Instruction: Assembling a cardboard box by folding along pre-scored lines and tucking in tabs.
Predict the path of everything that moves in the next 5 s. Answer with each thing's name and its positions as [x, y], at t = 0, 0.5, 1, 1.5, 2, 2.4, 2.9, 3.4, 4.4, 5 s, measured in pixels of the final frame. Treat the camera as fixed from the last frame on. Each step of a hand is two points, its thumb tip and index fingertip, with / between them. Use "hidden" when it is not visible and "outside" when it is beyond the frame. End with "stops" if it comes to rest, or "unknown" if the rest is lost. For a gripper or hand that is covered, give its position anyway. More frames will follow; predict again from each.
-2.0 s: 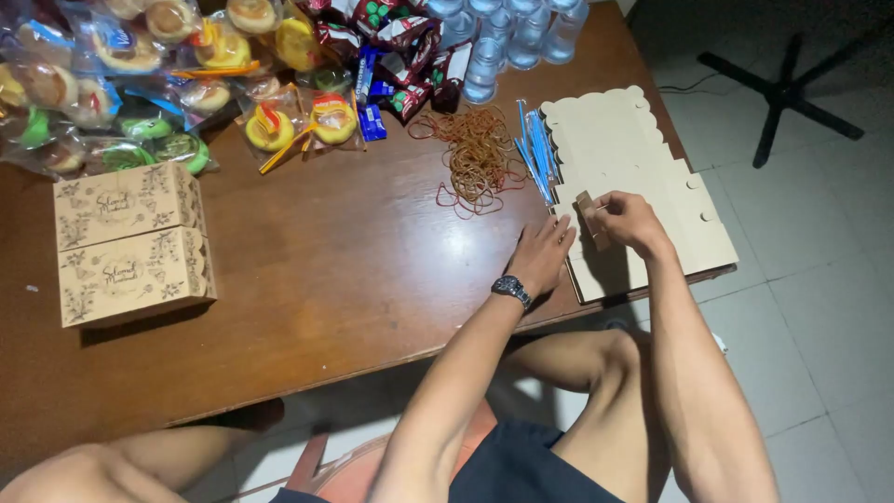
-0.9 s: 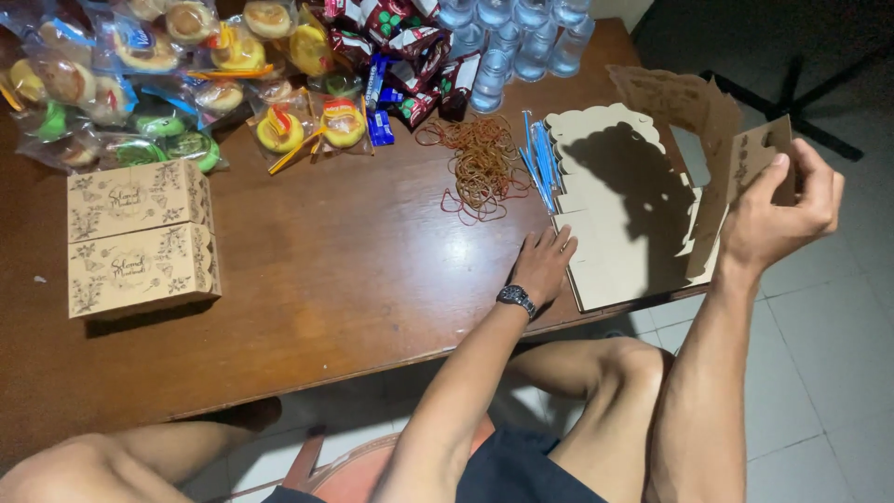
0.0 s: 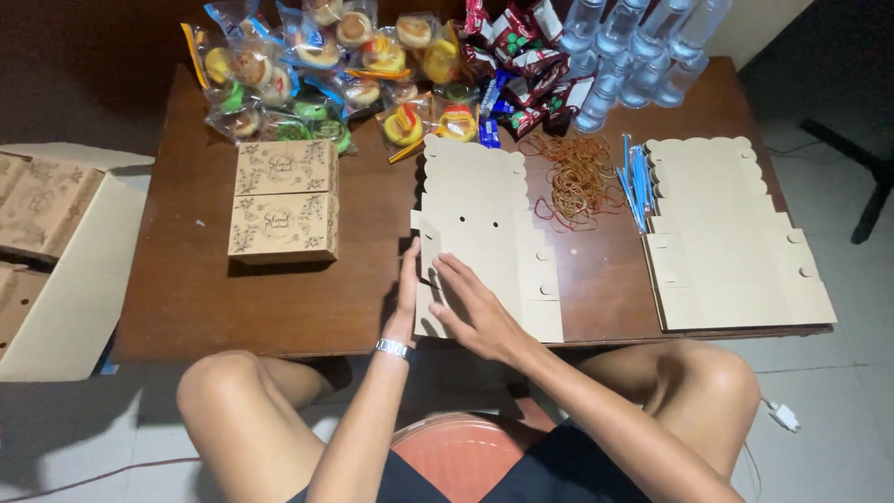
left hand: [421, 227]/[449, 236] [417, 295]/[392, 255] [455, 355]/[456, 302] [441, 346]/[438, 300] [442, 345]/[435, 296] [441, 345]/[435, 296] [444, 345]/[434, 298] [446, 342]/[438, 302] [428, 306]/[418, 302] [406, 294]/[402, 259]
right hand: [432, 307]/[432, 260] [496, 350]/[488, 282] [508, 344]/[504, 292] [510, 341]/[507, 294] [507, 343]/[504, 290] [509, 344]/[504, 293] [510, 344]/[505, 294] [505, 344]/[501, 305] [508, 300]/[511, 300] [527, 291]/[536, 259]

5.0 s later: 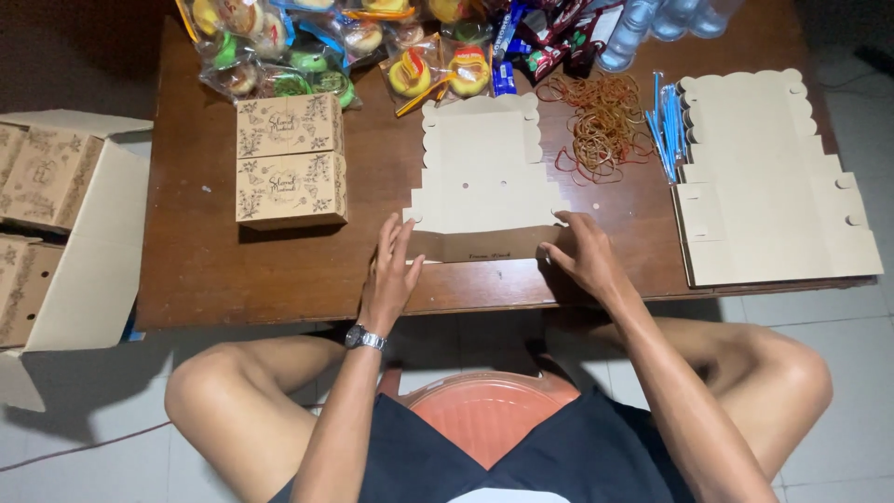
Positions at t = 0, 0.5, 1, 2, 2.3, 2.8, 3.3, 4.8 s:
left hand: [420, 257]/[414, 220] [436, 274]/[457, 248] [446, 278]/[455, 249] [481, 262]/[459, 252] [481, 263]/[459, 251] [481, 262]/[459, 250] [539, 283]/[529, 251] [483, 292]/[471, 261]
right hand: [545, 250]/[555, 216] [543, 251]/[521, 225] [526, 259]/[515, 239] [490, 261]/[516, 240] [501, 260]/[519, 240] [531, 257]/[521, 240] [538, 261]/[524, 240] [537, 259]/[528, 242]

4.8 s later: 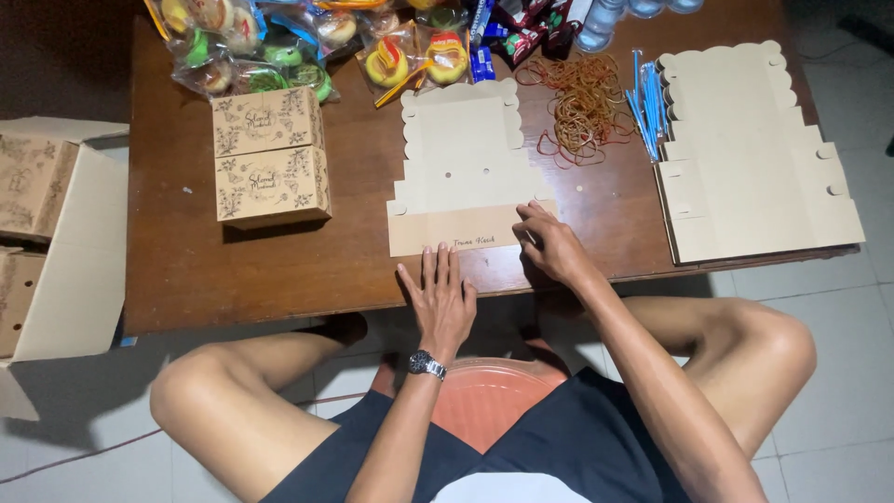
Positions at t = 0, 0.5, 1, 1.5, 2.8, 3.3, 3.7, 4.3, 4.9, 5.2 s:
flat scalloped cardboard box blank: [467, 176] [468, 178] [470, 202] [471, 207] [471, 209] [484, 222] [476, 205] stops
left hand: [469, 281]/[456, 250] [440, 272]/[437, 253] [427, 298]/[426, 273] [422, 296]/[425, 255] [425, 301]/[428, 271] [423, 307]/[426, 256] [417, 257]/[424, 252] [410, 238]/[404, 235] [411, 241]/[395, 241] [411, 243]/[397, 237]
right hand: [523, 245]/[513, 228] [518, 250]/[513, 228] [528, 279]/[519, 255] [526, 282]/[515, 243] [541, 289]/[537, 281] [558, 288]/[555, 272] [550, 213]/[559, 196] [504, 234]/[494, 210] [495, 251]/[490, 212] [494, 245]/[493, 206]

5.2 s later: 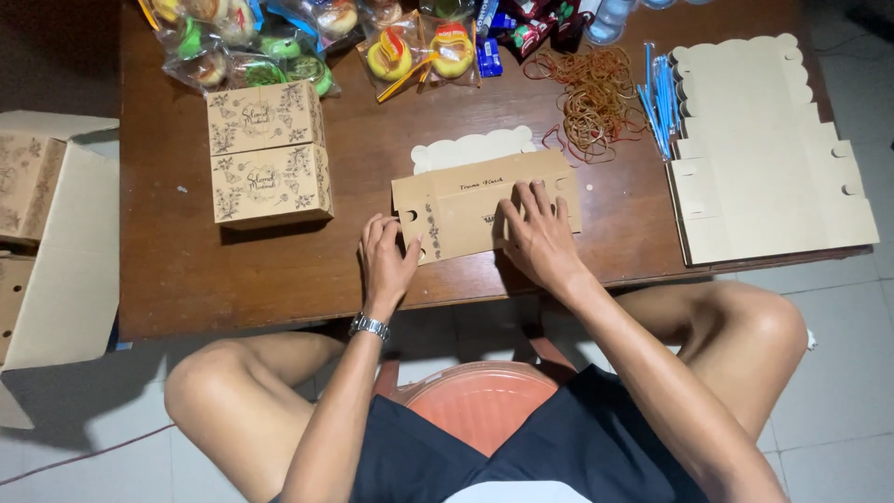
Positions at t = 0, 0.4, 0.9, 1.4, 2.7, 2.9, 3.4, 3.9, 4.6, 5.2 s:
left hand: [418, 242]/[403, 236] [418, 239]/[403, 231] [417, 244]/[405, 233] [418, 245]/[405, 233] [422, 246]/[414, 229] [422, 246]/[414, 232] [437, 249]/[416, 228] [478, 280]/[488, 265] [446, 287]/[454, 271] [442, 288]/[453, 272]
right hand: [503, 244]/[503, 204] [524, 213]/[541, 181] [537, 202]/[548, 193] [535, 202]/[553, 180] [538, 212]/[535, 203] [522, 220]/[520, 213] [501, 235]/[518, 212] [498, 235]/[518, 212] [498, 235]/[519, 212] [488, 259]/[518, 211]

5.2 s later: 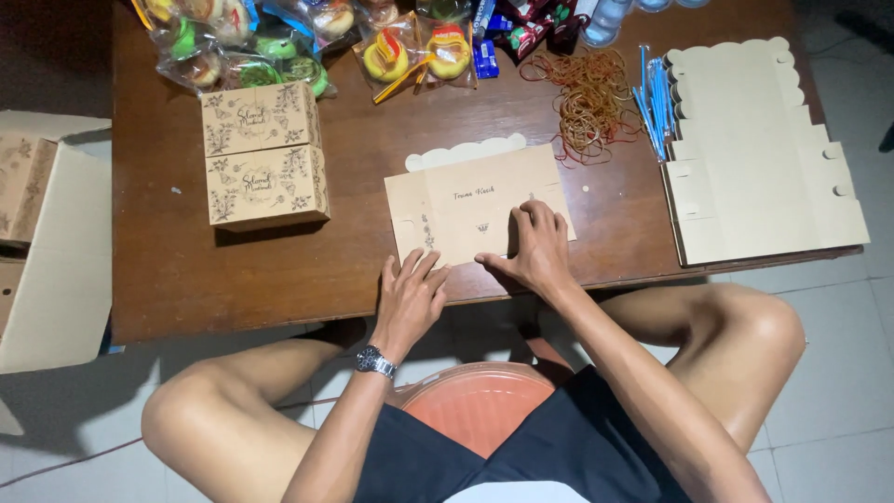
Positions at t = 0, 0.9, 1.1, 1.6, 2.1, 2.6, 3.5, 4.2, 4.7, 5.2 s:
left hand: [439, 290]/[449, 273] [438, 289]/[450, 273] [437, 288]/[449, 273] [438, 288]/[449, 273] [440, 286]/[448, 272] [475, 282]/[471, 259] [444, 281]/[442, 266] [462, 262]/[465, 228] [472, 247]/[463, 162] [471, 252]/[459, 161]
right hand: [484, 261]/[515, 213] [527, 252]/[535, 215] [540, 248]/[546, 213] [565, 242]/[566, 214] [581, 224]/[583, 205] [504, 250]/[505, 219] [503, 245]/[505, 220] [477, 167]/[468, 142] [481, 155]/[476, 150] [479, 155]/[473, 150]

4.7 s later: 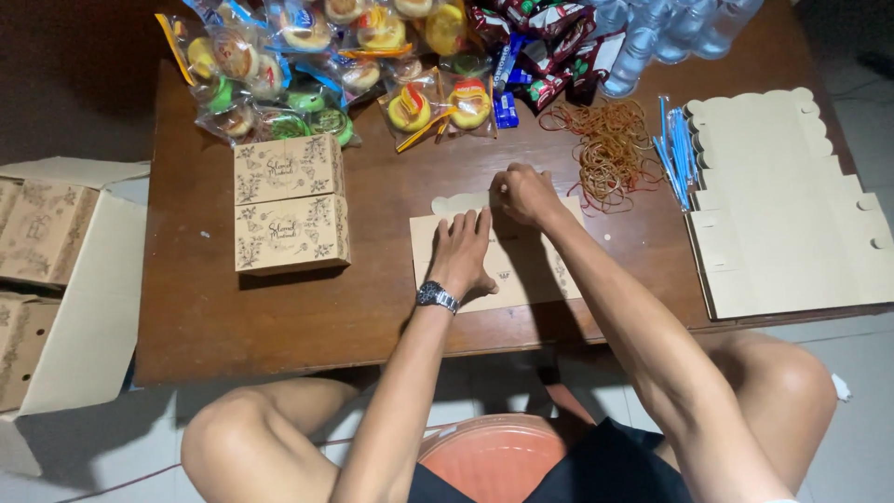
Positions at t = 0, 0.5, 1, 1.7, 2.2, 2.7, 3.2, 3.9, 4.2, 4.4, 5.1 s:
flat scalloped cardboard box blank: [496, 250] [496, 253] [507, 252] [522, 282] [517, 289] stops
left hand: [494, 293]/[486, 209] [493, 298]/[483, 207] [481, 245]/[492, 226] [513, 405]/[520, 375] [519, 368]/[490, 354] [501, 244]/[494, 218] [497, 229]/[483, 199] [497, 231]/[483, 198] [498, 230]/[481, 199] [498, 232]/[472, 200] [498, 231]/[462, 202]
right hand: [503, 199]/[498, 194] [501, 200]/[495, 195] [502, 191]/[497, 188] [523, 170]/[510, 179] [506, 209]/[505, 186] [508, 222]/[505, 202] [502, 221]/[502, 201] [503, 217]/[506, 194] [521, 221]/[539, 190] [522, 221]/[544, 188] [528, 204]/[533, 194]

